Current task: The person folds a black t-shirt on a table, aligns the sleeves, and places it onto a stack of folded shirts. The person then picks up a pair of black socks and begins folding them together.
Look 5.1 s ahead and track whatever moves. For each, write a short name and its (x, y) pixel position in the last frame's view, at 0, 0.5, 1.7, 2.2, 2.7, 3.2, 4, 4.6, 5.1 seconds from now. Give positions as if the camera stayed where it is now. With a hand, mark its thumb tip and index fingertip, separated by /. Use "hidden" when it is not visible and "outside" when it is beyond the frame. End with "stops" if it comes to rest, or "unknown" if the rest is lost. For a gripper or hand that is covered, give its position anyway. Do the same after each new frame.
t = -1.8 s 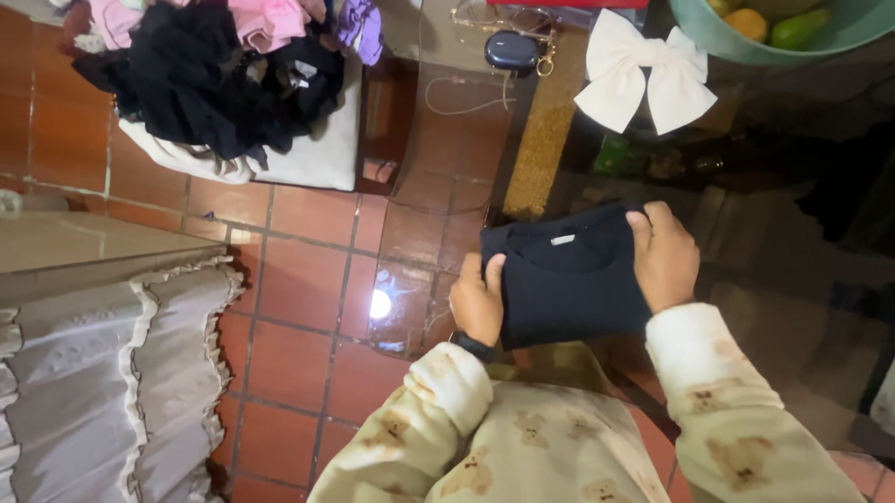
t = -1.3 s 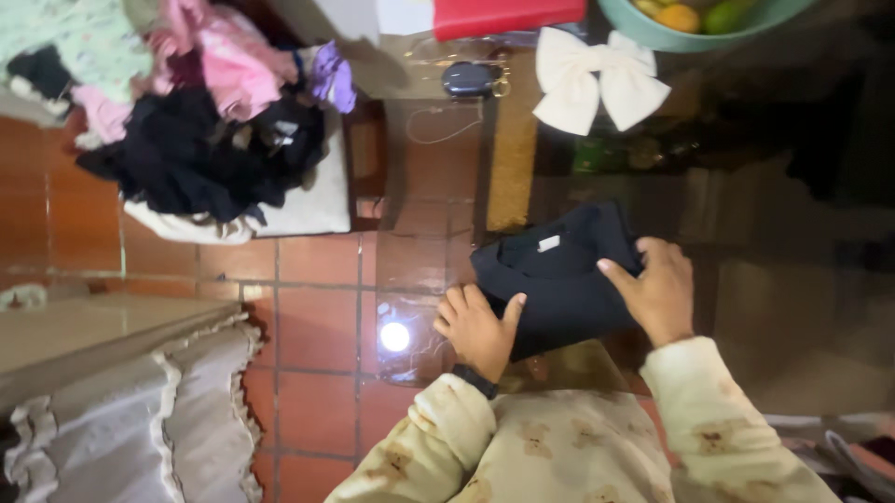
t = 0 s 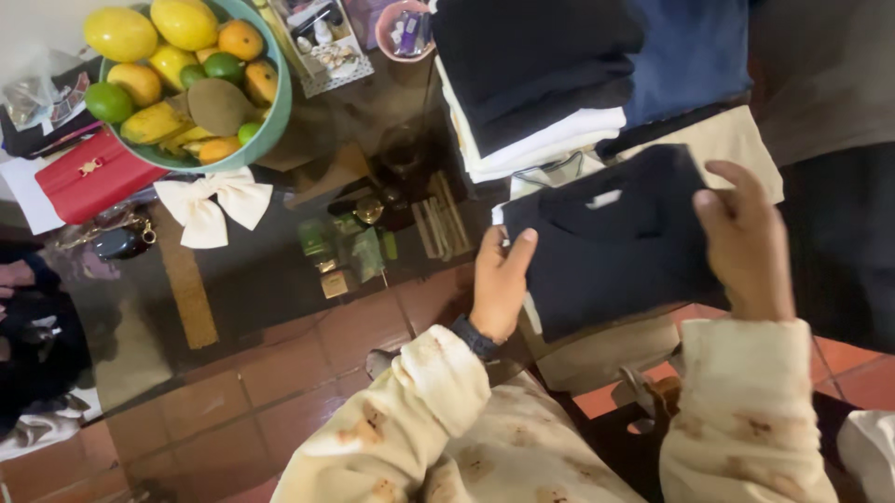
black t-shirt: (613, 245) (877, 126) (703, 182) (717, 171) (790, 189) hidden hidden hidden hidden
left hand: (533, 236)/(532, 236) (517, 215)/(523, 220) (649, 297)/(645, 255) (616, 287)/(635, 245) (594, 299)/(625, 262) (506, 386)/(546, 343) outside outside outside
right hand: (700, 198)/(711, 170) (672, 190)/(677, 162) (645, 289)/(600, 255) (638, 289)/(596, 255) (671, 278)/(649, 246) (646, 393)/(659, 365) outside outside outside

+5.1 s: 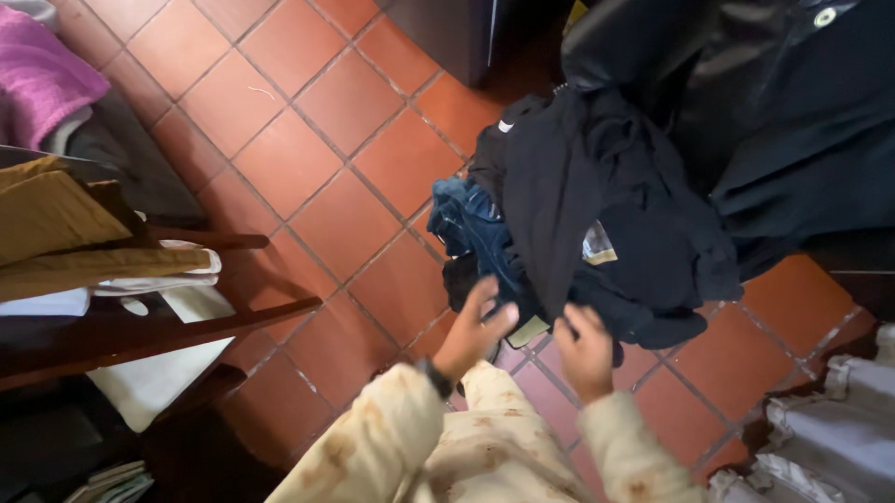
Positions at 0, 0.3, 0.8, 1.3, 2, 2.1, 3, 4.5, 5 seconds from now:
pair of black socks: (552, 217) (560, 294) (555, 317) (492, 317) (427, 293) (435, 316) (429, 413) (480, 415) (479, 391)
left hand: (516, 310)/(496, 277) (541, 291)/(523, 246) (498, 347)/(506, 334) (444, 310)/(460, 288) (453, 360)/(449, 315) (464, 368)/(464, 326) (332, 459)/(361, 453) (432, 428)/(432, 413) (441, 423)/(434, 403)
right hand: (560, 320)/(568, 308) (551, 383)/(547, 375) (588, 321)/(564, 303) (541, 353)/(527, 322) (486, 297)/(467, 293) (487, 291)/(468, 299) (522, 418)/(485, 400) (492, 390)/(481, 381) (499, 358)/(461, 343)

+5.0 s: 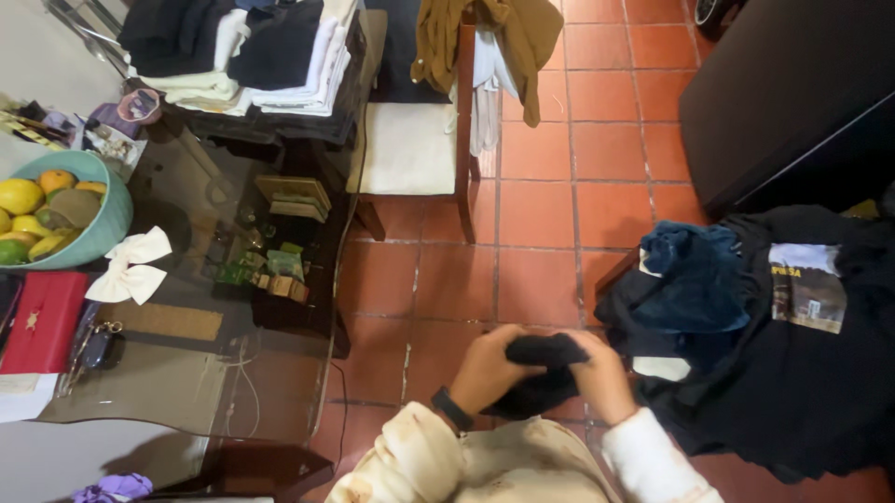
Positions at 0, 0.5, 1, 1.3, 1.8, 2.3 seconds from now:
pair of black socks: (543, 369) (542, 366) (541, 378) (531, 382) (525, 387) (524, 386)
left hand: (526, 354)/(531, 339) (534, 355)/(538, 337) (535, 381)/(528, 360) (520, 369)/(527, 360) (514, 375)/(522, 365) (507, 377)/(516, 364)
right hand: (569, 361)/(554, 330) (562, 354)/(558, 331) (561, 365)/(553, 349) (553, 388)/(554, 363) (541, 397)/(542, 365) (534, 394)/(538, 362)

